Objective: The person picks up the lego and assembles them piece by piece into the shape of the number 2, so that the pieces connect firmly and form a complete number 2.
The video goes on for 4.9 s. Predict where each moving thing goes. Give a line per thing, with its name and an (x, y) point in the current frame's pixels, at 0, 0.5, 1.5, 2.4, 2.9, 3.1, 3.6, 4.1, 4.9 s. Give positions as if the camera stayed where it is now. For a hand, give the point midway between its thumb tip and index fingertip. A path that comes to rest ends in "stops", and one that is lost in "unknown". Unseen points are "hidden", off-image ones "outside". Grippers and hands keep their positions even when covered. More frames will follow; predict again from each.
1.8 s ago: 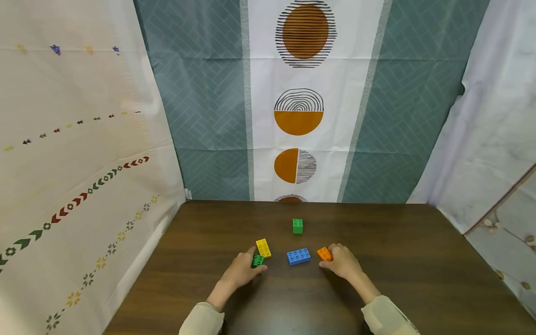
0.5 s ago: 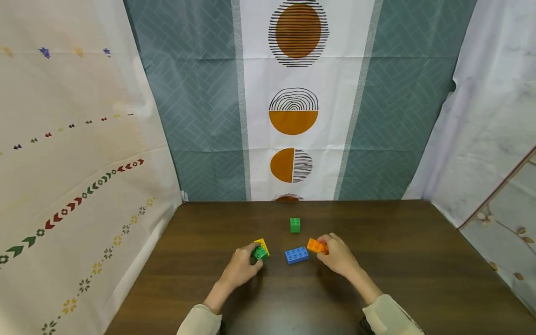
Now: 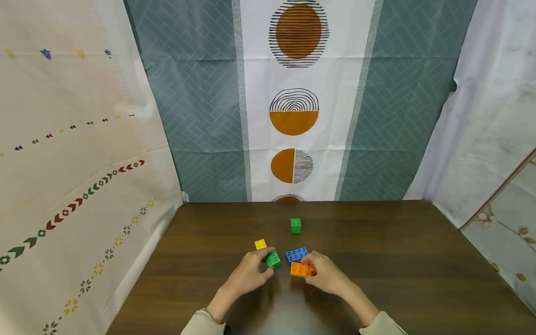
green square lego brick: (272, 259) (280, 267) (284, 278) (288, 287) stops
orange lego plate: (302, 270) (295, 284) (293, 293) (296, 294) stops
left hand: (272, 260) (279, 268) (284, 280) (287, 287) (289, 288) stops
right hand: (302, 272) (293, 287) (292, 296) stops

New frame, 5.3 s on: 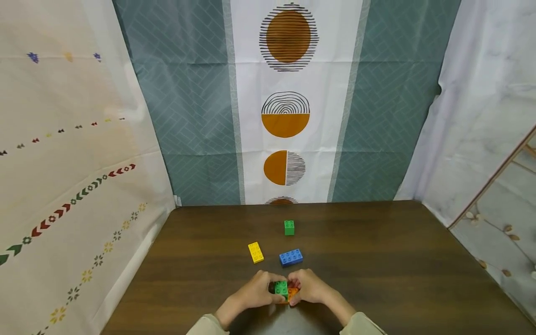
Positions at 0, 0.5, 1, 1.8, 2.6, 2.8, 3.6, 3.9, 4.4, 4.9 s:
blue lego brick: (291, 257) (291, 257) (292, 257) (289, 256) (289, 261) (286, 272) (285, 282) (287, 283) stops
left hand: (285, 293) (286, 262) (290, 260) (286, 257) (286, 263) (282, 274) (281, 284) stops

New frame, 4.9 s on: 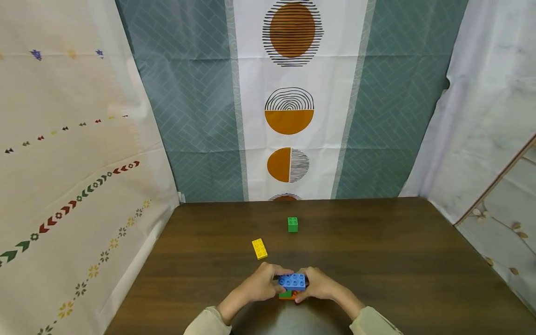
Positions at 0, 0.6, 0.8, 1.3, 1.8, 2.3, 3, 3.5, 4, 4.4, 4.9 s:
green square lego brick: (292, 224) (292, 224) (292, 224) (292, 224) (292, 224) (292, 224) (290, 227) (295, 229) (309, 238) (301, 269) (298, 274)
right hand: (291, 294) (300, 291) (301, 293) (299, 276) (300, 237) (298, 225) (291, 227) (298, 230) (312, 239) (304, 268) (300, 277)

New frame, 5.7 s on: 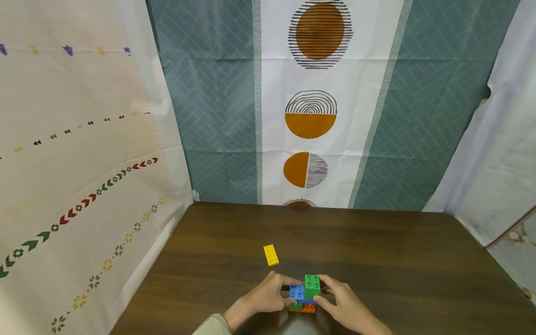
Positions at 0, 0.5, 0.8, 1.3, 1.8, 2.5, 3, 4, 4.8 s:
right hand: (309, 289) (309, 293) (309, 293) (309, 295) (309, 294) (309, 293) (309, 292) (283, 254) (271, 259)

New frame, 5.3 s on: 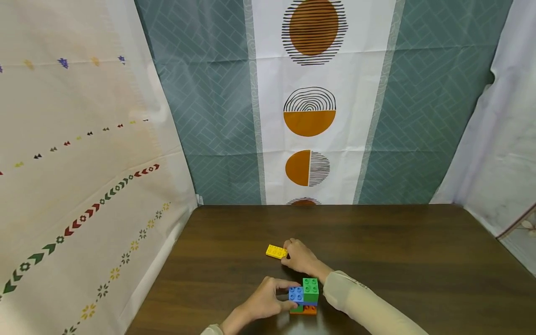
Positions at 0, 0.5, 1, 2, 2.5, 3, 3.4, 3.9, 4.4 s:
green square lego brick: (297, 309) (297, 309) (297, 309) (297, 309) (297, 309) (297, 309) (294, 307) (294, 303) (299, 281)
orange lego plate: (307, 311) (307, 311) (307, 311) (307, 311) (307, 311) (307, 311) (304, 308) (304, 307) (308, 291)
blue lego brick: (301, 297) (301, 297) (302, 295) (301, 297) (301, 298) (301, 299) (300, 297) (300, 291) (306, 267)
green square lego brick: (311, 289) (311, 290) (311, 288) (310, 295) (310, 295) (310, 296) (309, 294) (309, 286) (314, 255)
yellow lego plate: (277, 252) (291, 249) (301, 268) (303, 281) (303, 281) (302, 282) (302, 280) (302, 271) (306, 240)
left hand: (299, 298) (298, 298) (299, 296) (298, 301) (299, 300) (298, 300) (298, 299) (298, 288) (299, 264)
right hand: (282, 257) (296, 253) (307, 271) (308, 285) (308, 285) (305, 285) (307, 285) (305, 273) (312, 243)

